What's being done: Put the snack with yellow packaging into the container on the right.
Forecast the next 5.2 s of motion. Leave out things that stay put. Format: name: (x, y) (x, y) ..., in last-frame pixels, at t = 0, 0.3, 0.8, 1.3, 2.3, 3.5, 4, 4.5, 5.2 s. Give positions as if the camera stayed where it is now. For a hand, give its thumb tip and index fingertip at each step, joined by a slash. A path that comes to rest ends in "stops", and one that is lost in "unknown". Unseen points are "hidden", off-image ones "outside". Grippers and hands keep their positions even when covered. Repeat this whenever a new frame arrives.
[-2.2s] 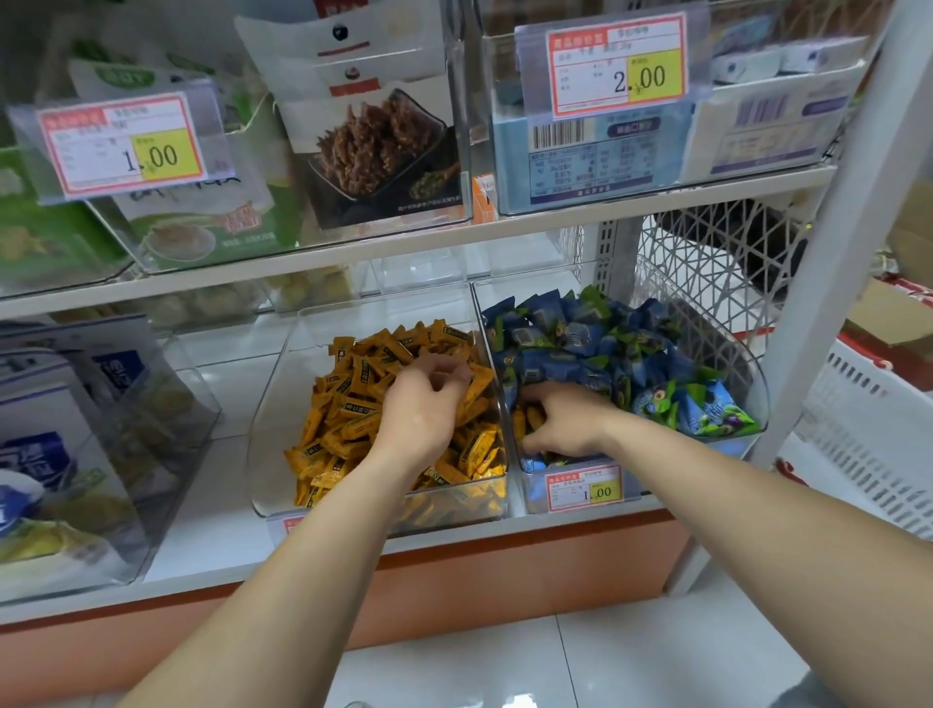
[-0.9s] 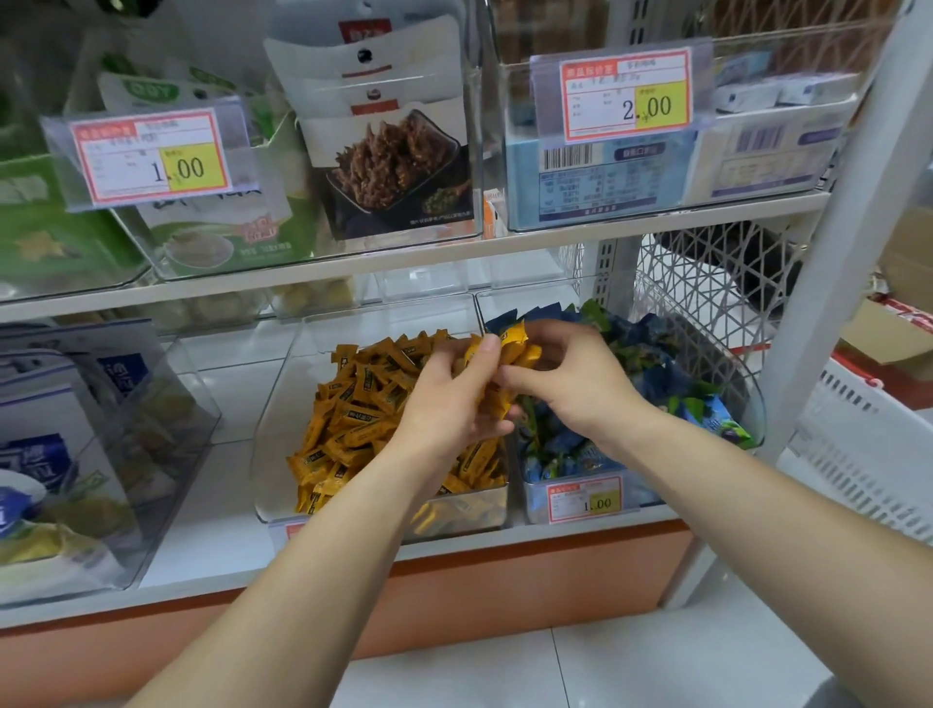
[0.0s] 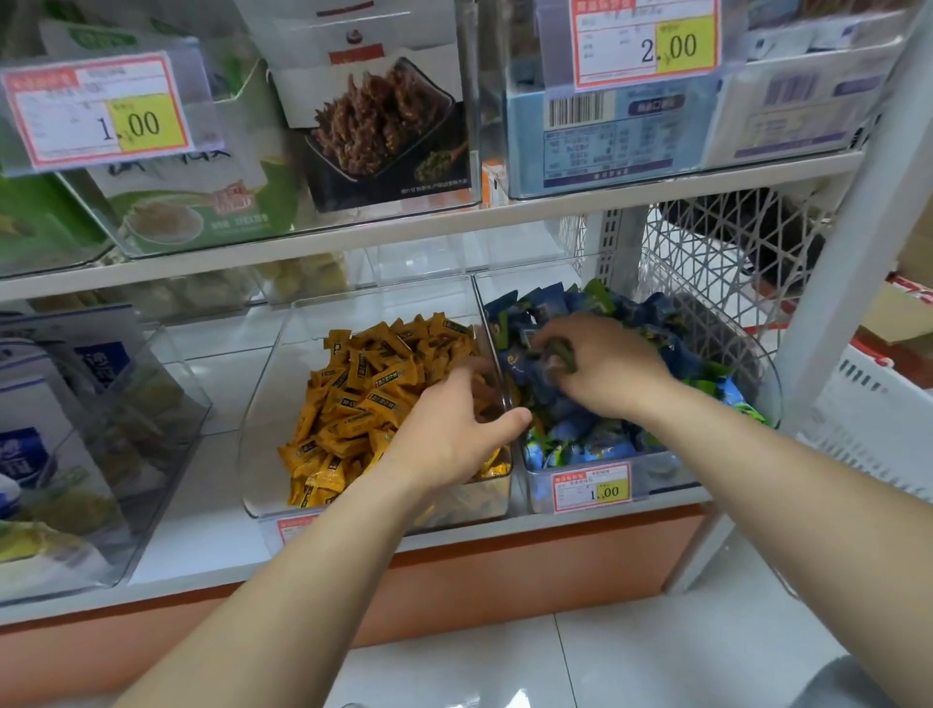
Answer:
small bunch of yellow snack packets: hidden hidden hidden (538, 426) (565, 434) (425, 371) hidden hidden hidden
left hand: (528, 409)/(493, 363) (526, 409)/(491, 365) (521, 409)/(493, 378) (516, 417)/(497, 402) (516, 416)/(499, 400) (445, 372)/(427, 350) (527, 416)/(496, 351) stops
right hand: (549, 364)/(530, 347) (542, 354)/(530, 337) (519, 438)/(517, 428) (531, 455)/(508, 400) (570, 444)/(539, 427) (553, 336)/(543, 333) (522, 448)/(497, 362) (516, 395)/(544, 399) (518, 420)/(501, 376)

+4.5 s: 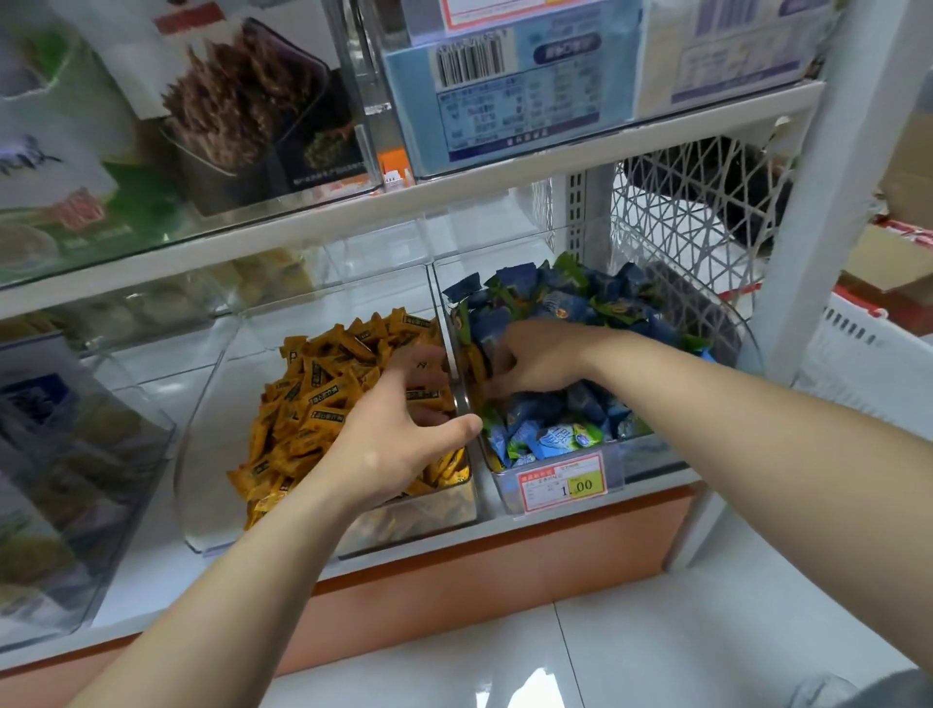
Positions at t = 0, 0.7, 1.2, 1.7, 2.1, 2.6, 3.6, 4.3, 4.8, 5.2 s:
large handful of yellow snack packets: (477, 371) (479, 371) (479, 373) (489, 346) (524, 326) (544, 334) (424, 330) (351, 371) hidden hidden
bunch of blue and green snack packets: hidden hidden hidden hidden hidden hidden hidden hidden (502, 432) (520, 382)
left hand: (481, 415)/(445, 345) (479, 415)/(446, 347) (478, 419)/(447, 349) (478, 417)/(444, 352) (544, 377)/(464, 274) (546, 362)/(532, 297) (406, 324)/(371, 307) (341, 361)/(333, 331) (478, 386)/(449, 345) (474, 387)/(444, 343)
right hand: (478, 391)/(511, 391) (486, 416)/(467, 370) (483, 419)/(467, 379) (469, 377)/(489, 373) (495, 311)/(509, 317) (523, 300)/(522, 323) (459, 266)/(463, 278) (410, 326)/(410, 327) (483, 465)/(472, 412) (507, 400)/(494, 369)

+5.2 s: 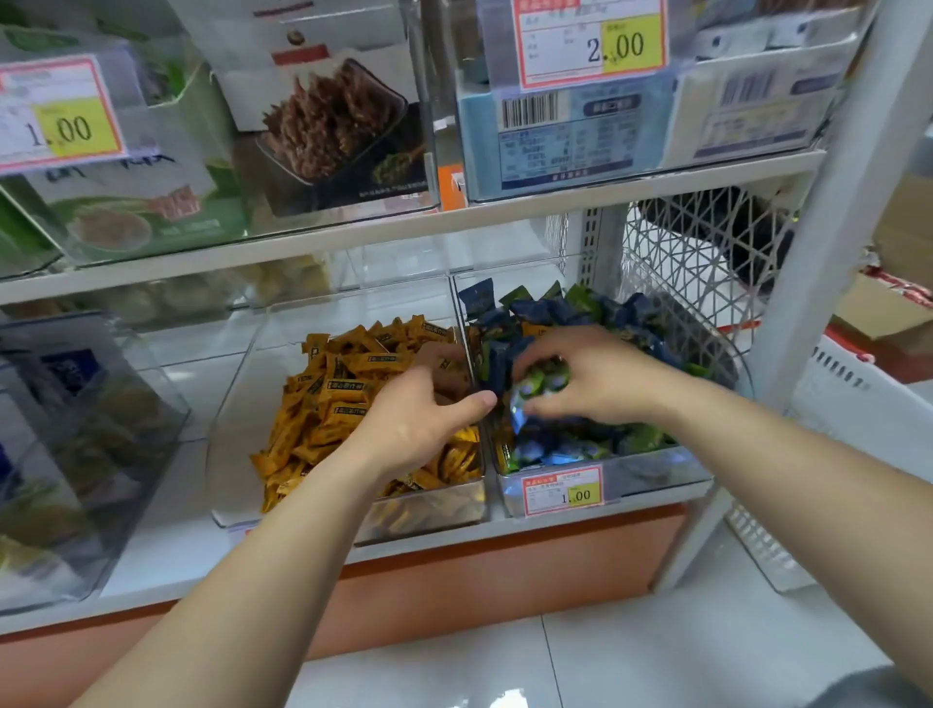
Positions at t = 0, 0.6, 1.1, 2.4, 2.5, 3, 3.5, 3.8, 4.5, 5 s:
small bunch of yellow snack packets: hidden (508, 429) (505, 434) (430, 339) (415, 357) hidden hidden hidden hidden hidden
left hand: (493, 392)/(466, 350) (491, 393)/(463, 349) (490, 393)/(464, 350) (442, 342)/(437, 316) (417, 361)/(410, 326) (477, 383)/(461, 360) (471, 385)/(466, 378) (470, 388)/(464, 380) (416, 354)/(398, 325) (494, 391)/(465, 344)
right hand: (522, 407)/(511, 378) (507, 389)/(495, 371) (501, 463)/(489, 422) (513, 300)/(504, 307) (507, 340)/(496, 338) (505, 397)/(485, 388) (515, 430)/(483, 398) (501, 431)/(490, 425) (532, 317)/(521, 318) (516, 344)/(514, 331)

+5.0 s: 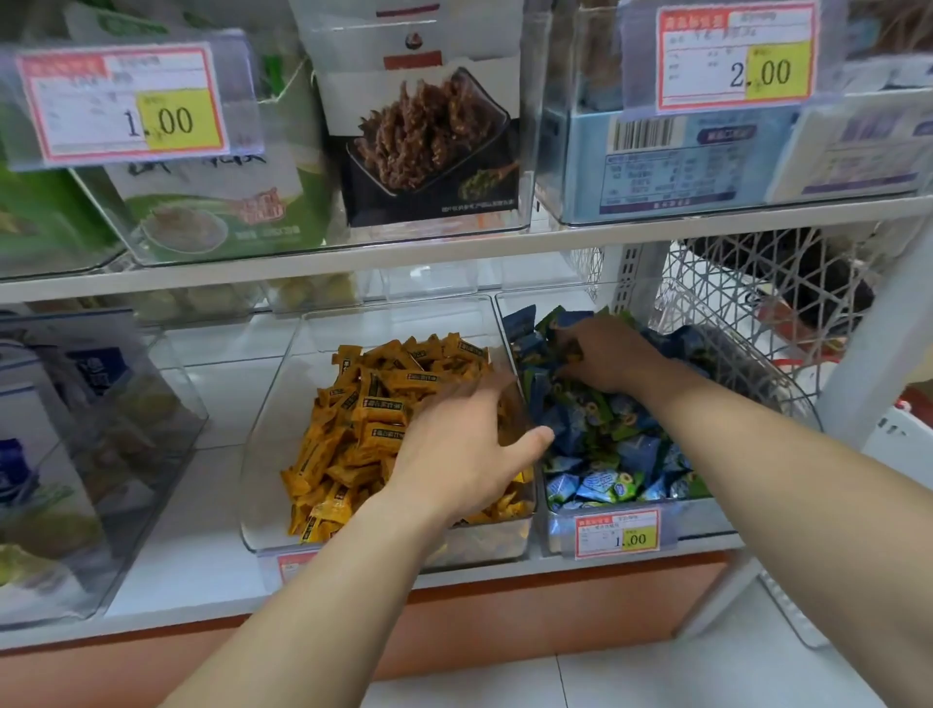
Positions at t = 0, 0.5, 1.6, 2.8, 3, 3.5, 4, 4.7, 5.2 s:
yellow snack packet: (569, 355) (547, 374) hidden hidden hidden hidden hidden hidden hidden
bunch of yellow snack packets: hidden hidden hidden (515, 359) (518, 353) (551, 363) (539, 382) (542, 359) (442, 365)
left hand: (552, 422)/(516, 369) (555, 385)/(528, 338) (550, 421)/(522, 374) (552, 422)/(533, 374) (552, 422)/(531, 375) (553, 417)/(528, 378) (555, 426)/(527, 379) (536, 363)/(518, 313) (464, 365)/(461, 330)
right hand: (557, 370)/(554, 356) (572, 357)/(564, 341) (586, 406)/(592, 396) (504, 378)/(505, 354) (508, 368)/(504, 354) (543, 363)/(544, 364) (529, 415)/(543, 399) (556, 331)/(539, 337) (559, 311)/(550, 309)

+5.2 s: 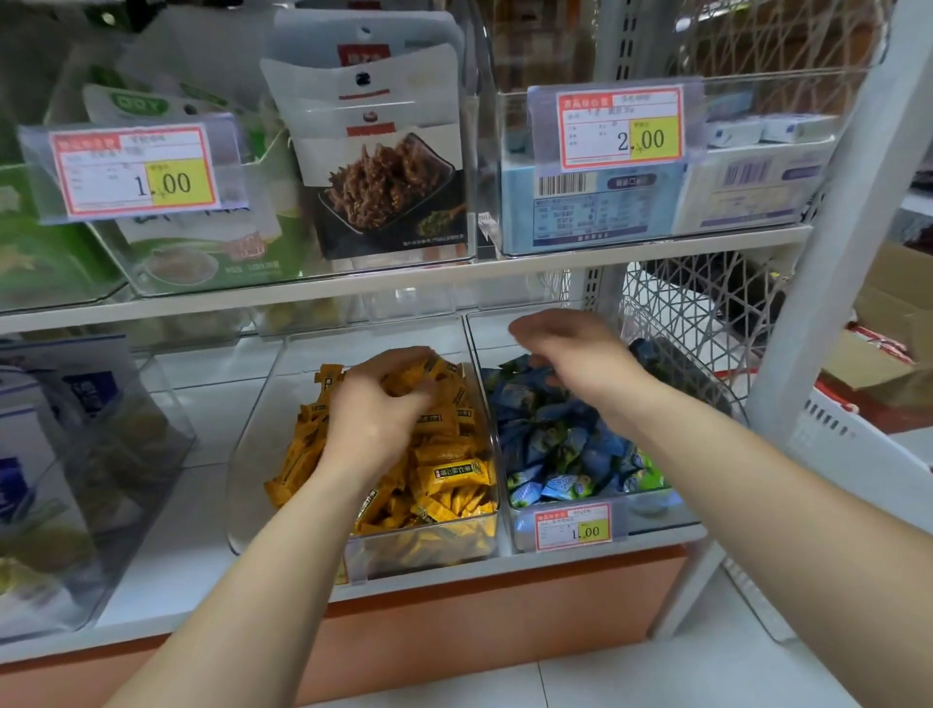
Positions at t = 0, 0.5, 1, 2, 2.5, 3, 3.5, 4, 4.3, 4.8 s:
bunch of yellow snack packets: hidden hidden hidden hidden (504, 392) (504, 417) (521, 401) (542, 347) (534, 354) (512, 346)
left hand: (432, 378)/(429, 347) (529, 433)/(499, 392) (518, 439)/(491, 371) (520, 438)/(490, 375) (521, 439)/(483, 364) (524, 438)/(483, 365) (528, 437)/(484, 365) (541, 373)/(519, 344) (527, 365)/(499, 334) (527, 339)/(510, 325)
right hand: (515, 328)/(507, 327) (491, 429)/(485, 412) (496, 397)/(548, 413) (488, 421)/(488, 418) (512, 416)/(512, 408) (504, 407)/(498, 416) (513, 410)/(495, 397) (547, 336)/(530, 323) (542, 343)/(531, 342) (526, 352)/(538, 329)

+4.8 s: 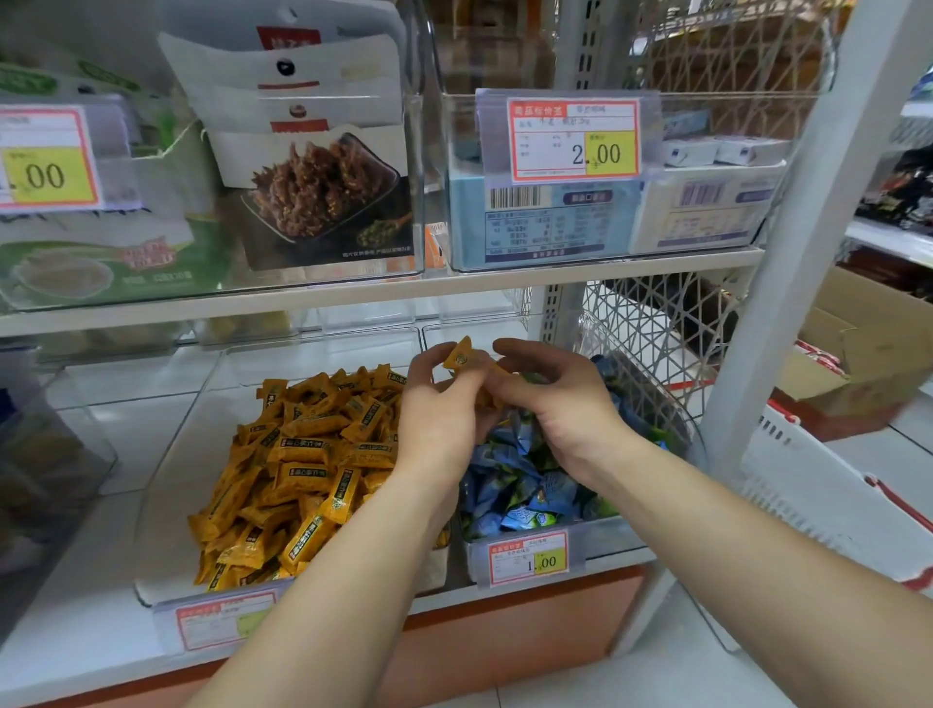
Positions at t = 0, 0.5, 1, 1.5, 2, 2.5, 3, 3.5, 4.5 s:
bunch of yellow snack packets: (466, 365) (432, 369) hidden hidden hidden hidden hidden hidden hidden
small bunch of yellow snack packets: hidden hidden (481, 429) (484, 429) (487, 428) (511, 380) (462, 377) hidden hidden
left hand: (482, 358)/(464, 342) (446, 354)/(422, 332) (449, 406)/(424, 365) (467, 437)/(444, 391) (465, 437)/(438, 387) (507, 409)/(476, 343) (470, 393)/(469, 360) (448, 404)/(425, 374) (487, 396)/(480, 367)
right hand: (481, 371)/(494, 346) (469, 402)/(461, 360) (473, 402)/(469, 406) (449, 454)/(452, 451) (477, 447)/(478, 449) (513, 363)/(511, 352) (488, 356)/(481, 363) (497, 420)/(482, 417) (495, 372)/(489, 380)

